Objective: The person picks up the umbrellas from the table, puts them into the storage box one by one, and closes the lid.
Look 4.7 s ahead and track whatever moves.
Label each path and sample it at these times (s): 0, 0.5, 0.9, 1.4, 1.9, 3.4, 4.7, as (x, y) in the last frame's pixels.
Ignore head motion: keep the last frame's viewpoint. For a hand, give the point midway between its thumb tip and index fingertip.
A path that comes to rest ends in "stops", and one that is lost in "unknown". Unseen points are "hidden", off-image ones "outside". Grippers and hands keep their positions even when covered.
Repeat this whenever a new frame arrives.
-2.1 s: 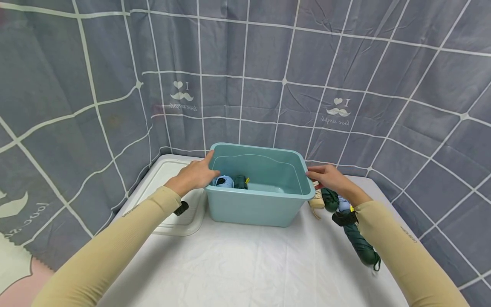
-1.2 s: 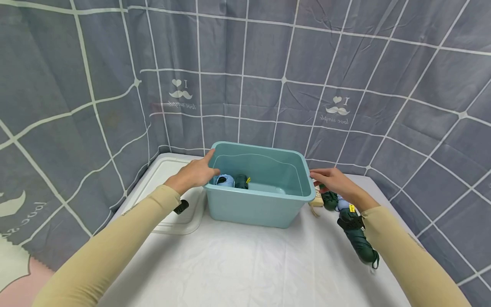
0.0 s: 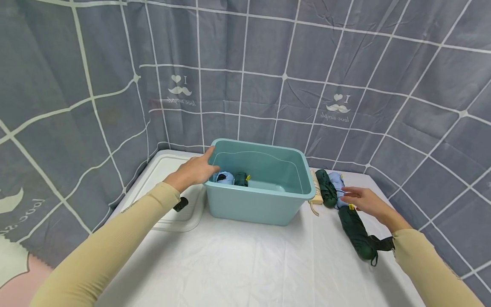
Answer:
dark green folded umbrella: (357, 233) (357, 233) (357, 233) (356, 233) (356, 232) (352, 214) (334, 180)
right hand: (339, 194) (344, 201) (346, 209) (345, 215) (345, 216) (342, 198) (325, 162)

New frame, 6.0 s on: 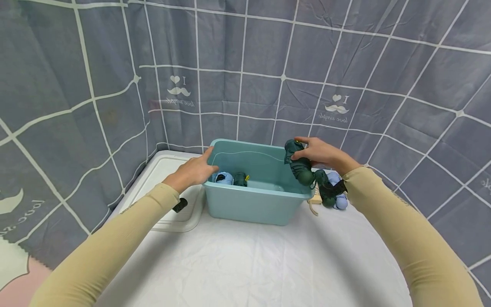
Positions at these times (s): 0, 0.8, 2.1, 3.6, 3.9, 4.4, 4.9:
dark green folded umbrella: (298, 163) (276, 168) (264, 178) (254, 182) stops
right hand: (290, 147) (267, 154) (253, 169) (246, 178) (246, 179) (245, 179) (250, 175)

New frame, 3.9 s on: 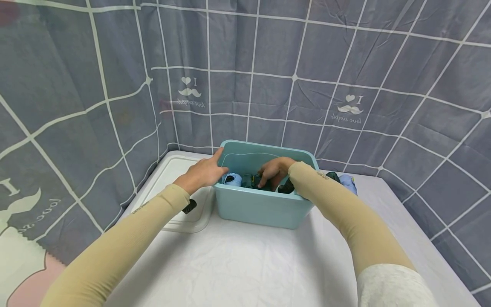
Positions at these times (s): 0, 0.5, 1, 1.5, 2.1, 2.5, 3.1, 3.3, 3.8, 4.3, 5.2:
right hand: (255, 180) (254, 180) (260, 176) (270, 169) (287, 162) (303, 157) (328, 155) (334, 158) (341, 164) (345, 171) (349, 182)

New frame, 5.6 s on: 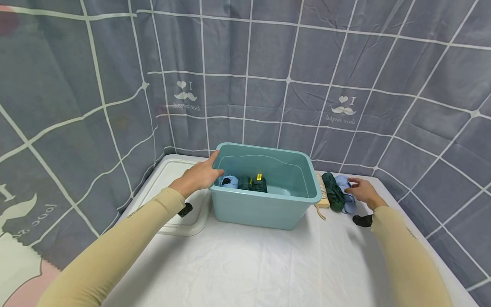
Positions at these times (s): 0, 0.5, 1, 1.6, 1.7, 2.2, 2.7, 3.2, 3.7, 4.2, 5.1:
light blue folded umbrella: (347, 194) (347, 194) (349, 196) (349, 197) (350, 197) (354, 199) (357, 195) (355, 187) (352, 178) (342, 170) (320, 163)
right hand: (345, 186) (346, 189) (347, 191) (348, 190) (349, 191) (354, 192) (357, 188) (355, 179) (352, 170) (342, 161) (318, 154)

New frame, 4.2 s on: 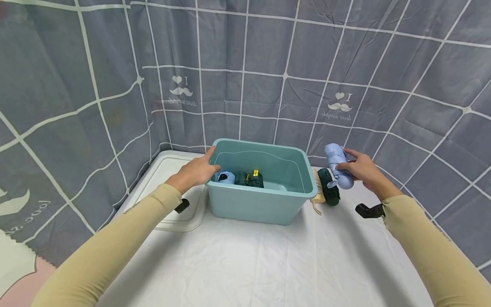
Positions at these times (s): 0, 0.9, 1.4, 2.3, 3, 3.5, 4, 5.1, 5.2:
light blue folded umbrella: (339, 166) (318, 160) (302, 162) (282, 170) (277, 174) (275, 178) (272, 181) stops
right hand: (338, 157) (315, 151) (298, 154) (276, 164) (271, 175) (268, 178) (266, 183) (264, 178) (264, 177)

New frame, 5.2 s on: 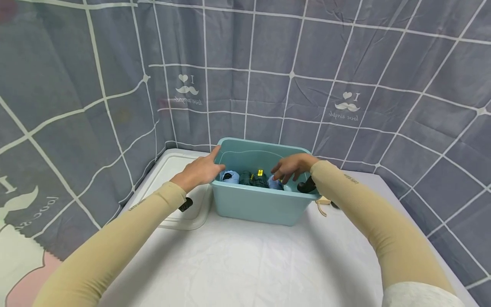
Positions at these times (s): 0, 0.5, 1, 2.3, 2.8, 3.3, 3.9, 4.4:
right hand: (269, 177) (274, 165) (291, 155) (329, 157) (333, 165) (334, 173) (333, 178) (331, 181)

